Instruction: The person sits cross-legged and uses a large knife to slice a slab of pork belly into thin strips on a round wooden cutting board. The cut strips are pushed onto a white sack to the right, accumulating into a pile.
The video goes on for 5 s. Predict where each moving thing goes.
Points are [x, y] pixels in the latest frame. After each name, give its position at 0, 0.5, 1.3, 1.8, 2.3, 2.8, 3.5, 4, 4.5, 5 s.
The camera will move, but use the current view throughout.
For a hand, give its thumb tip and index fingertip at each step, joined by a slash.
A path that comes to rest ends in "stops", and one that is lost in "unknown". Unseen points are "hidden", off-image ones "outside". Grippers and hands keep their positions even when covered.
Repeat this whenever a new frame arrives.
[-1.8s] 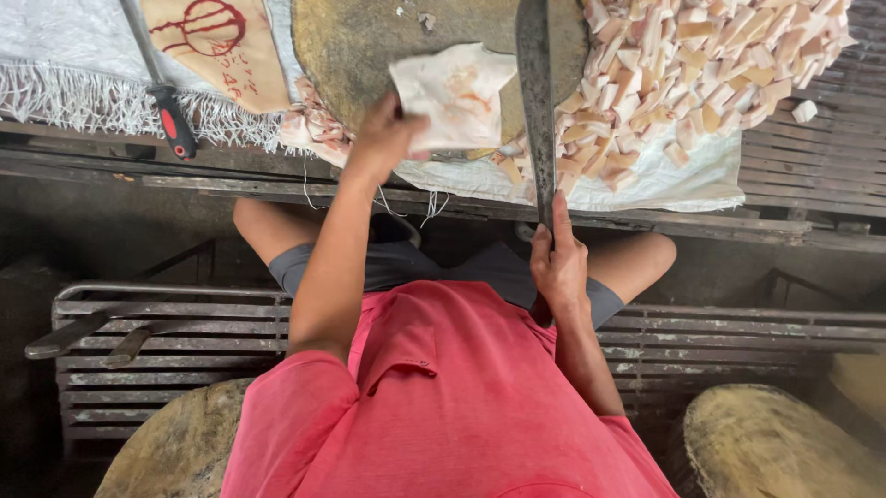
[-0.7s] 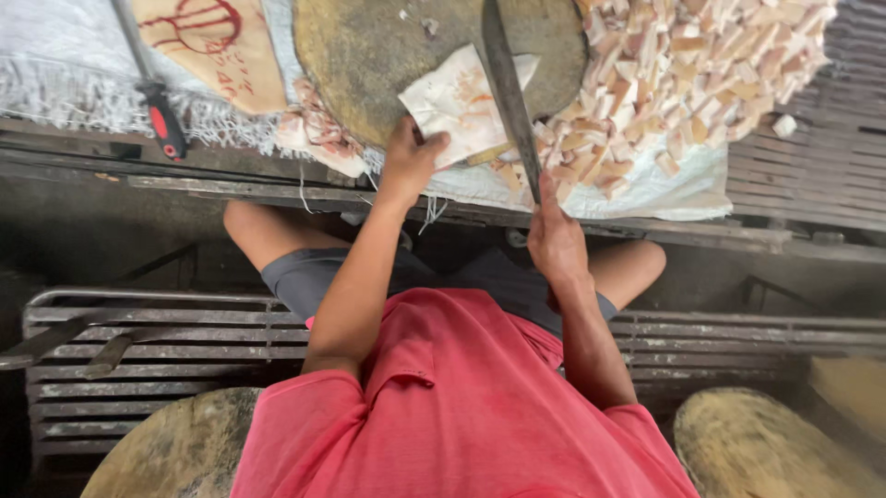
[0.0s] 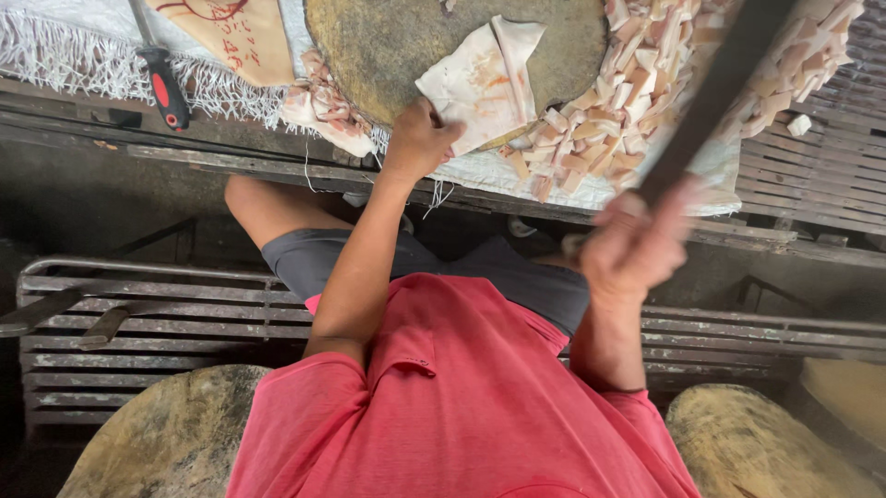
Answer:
large butcher knife: [709, 104] [524, 113] [557, 116] [542, 135] [543, 154] [524, 153] [572, 169] [546, 165] [549, 94] [552, 44]
small pale pork slab: [480, 86] [486, 89] [480, 90] [491, 75] [440, 78] [463, 62] [434, 84] [438, 66] [456, 66] outside
left hand: [461, 125]/[442, 127] [467, 118]/[447, 116] [460, 116]/[436, 96] [504, 98]/[473, 75] [456, 77]/[444, 64] [482, 88]/[458, 63] [452, 93]/[432, 77] [464, 106]/[415, 41] [447, 104]/[421, 26] outside
right hand: [583, 207]/[610, 163] [539, 204]/[553, 160] [558, 212]/[578, 173] [558, 225]/[571, 186] [556, 244]/[570, 206] [552, 240]/[559, 200] [572, 254]/[590, 217] [550, 230]/[566, 190] [543, 159]/[561, 121] [542, 117]/[565, 77]

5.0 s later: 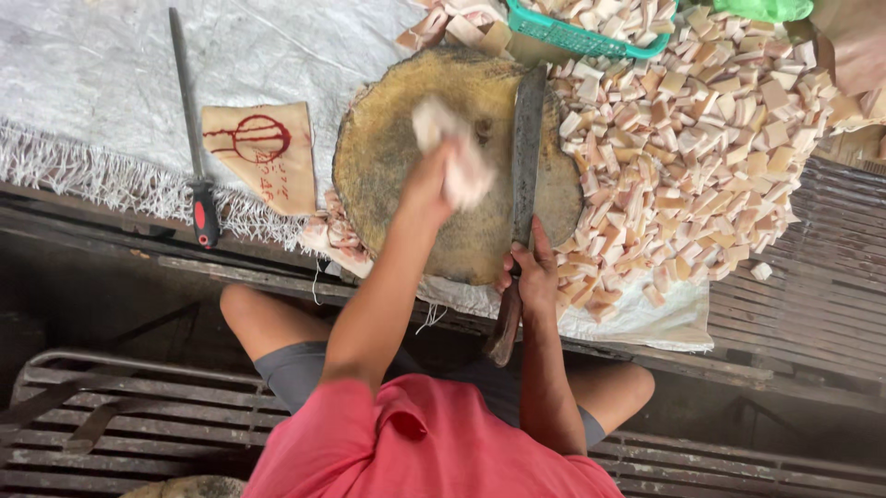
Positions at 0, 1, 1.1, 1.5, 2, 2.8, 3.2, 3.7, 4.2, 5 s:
large butcher knife: [523, 194] [524, 194] [525, 193] [527, 193] [578, 235] [517, 247] [508, 236] [498, 256] [473, 230] [484, 244]
pork slab with red stamp: [263, 152] [266, 159] [270, 156] [250, 127] [478, 190] [449, 203] [457, 208] [464, 206] [461, 219] [416, 230]
left hand: [459, 130]/[463, 120] [289, 185]/[256, 192] [291, 180]/[265, 190] [258, 165]/[244, 164] [446, 239]/[449, 216] [426, 264]/[435, 250] [439, 270]/[452, 254] [444, 263]/[451, 249] [441, 282]/[438, 269] [401, 262]/[396, 253]
right hand: [516, 249]/[536, 217] [515, 245]/[534, 214] [516, 244]/[534, 212] [516, 244]/[536, 214] [552, 308]/[578, 272] [530, 342]/[544, 308] [534, 338]/[547, 304] [519, 351]/[528, 314] [501, 320]/[508, 287] [507, 331]/[518, 294]

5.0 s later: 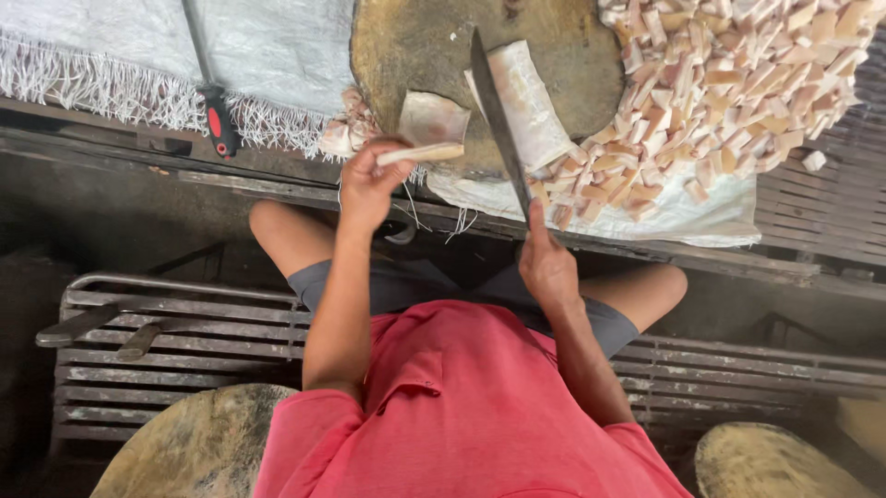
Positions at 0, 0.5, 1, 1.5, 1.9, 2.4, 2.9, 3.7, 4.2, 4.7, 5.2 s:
large butcher knife: [505, 145] [601, 152] [529, 131] [678, 130] [510, 138] [484, 126] [744, 173] [634, 145] [586, 160] [514, 153] [555, 131]
pork slab with red stamp: [431, 127] [500, 116] [449, 134] [450, 134] [443, 136] [460, 130] [467, 126] [502, 132] [502, 132] [528, 112] [567, 83]
rectangular pork belly piece: [523, 108] [523, 108] [523, 108] [523, 108] [523, 108] [523, 108] [523, 108] [582, 85] [568, 58] [542, 84] [506, 118]
left hand: [415, 164]/[409, 153] [470, 110]/[457, 99] [413, 131]/[407, 105] [414, 144]/[395, 117] [417, 141]/[403, 114] [430, 139]/[413, 111] [437, 130]/[416, 99] [518, 70]/[507, 45] [523, 41]/[517, 32] unknown
right hand: [529, 240]/[542, 200] [589, 237]/[614, 199] [542, 235]/[559, 198] [604, 241]/[650, 215] [536, 238]/[548, 199] [527, 232]/[534, 194] [639, 251]/[704, 242] [608, 229]/[641, 190] [579, 247]/[600, 209] [552, 250]/[556, 215] [557, 229]/[576, 193]

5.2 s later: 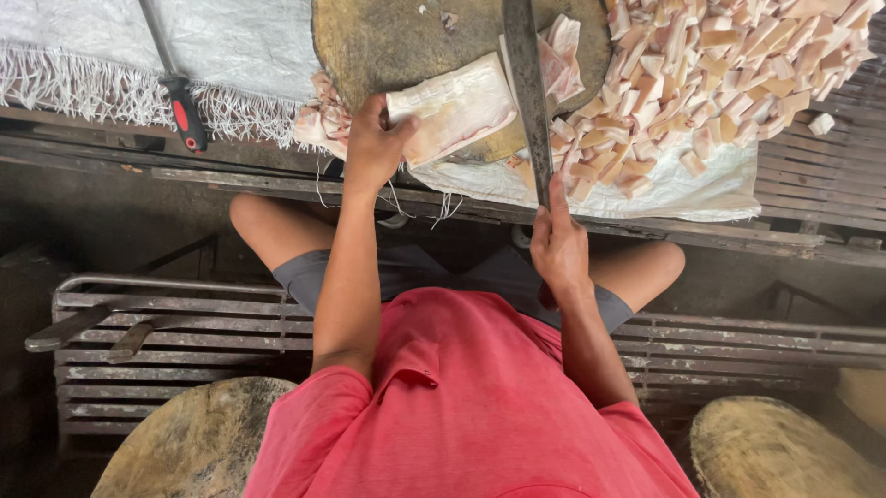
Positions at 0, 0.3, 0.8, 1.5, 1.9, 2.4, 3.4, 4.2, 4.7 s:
large butcher knife: [533, 111] [493, 108] [499, 121] [486, 117] [731, 178] [600, 116] [518, 142] [515, 77] [534, 79]
pork slab with red stamp: [554, 62] [554, 62] [554, 62] [554, 62] [554, 62] [554, 62] [456, 92] [434, 99] [441, 110]
rectangular pork belly piece: [451, 108] [445, 111] [436, 117] [440, 116] [454, 107] [469, 105] hidden hidden hidden
left hand: [415, 118]/[404, 107] [412, 120]/[404, 107] [410, 124]/[401, 104] [414, 120]/[403, 100] [418, 124]/[398, 105] [443, 129]/[416, 102] [477, 73]/[428, 74] [445, 102]/[446, 84] [455, 109]/[441, 63]
right hand: [541, 215]/[558, 175] [526, 209]/[534, 168] [531, 224]/[542, 180] [519, 228]/[527, 186] [562, 226]/[591, 197] [588, 218]/[611, 179] [563, 238]/[563, 201] [529, 139]/[543, 97] [454, 103]/[455, 67]

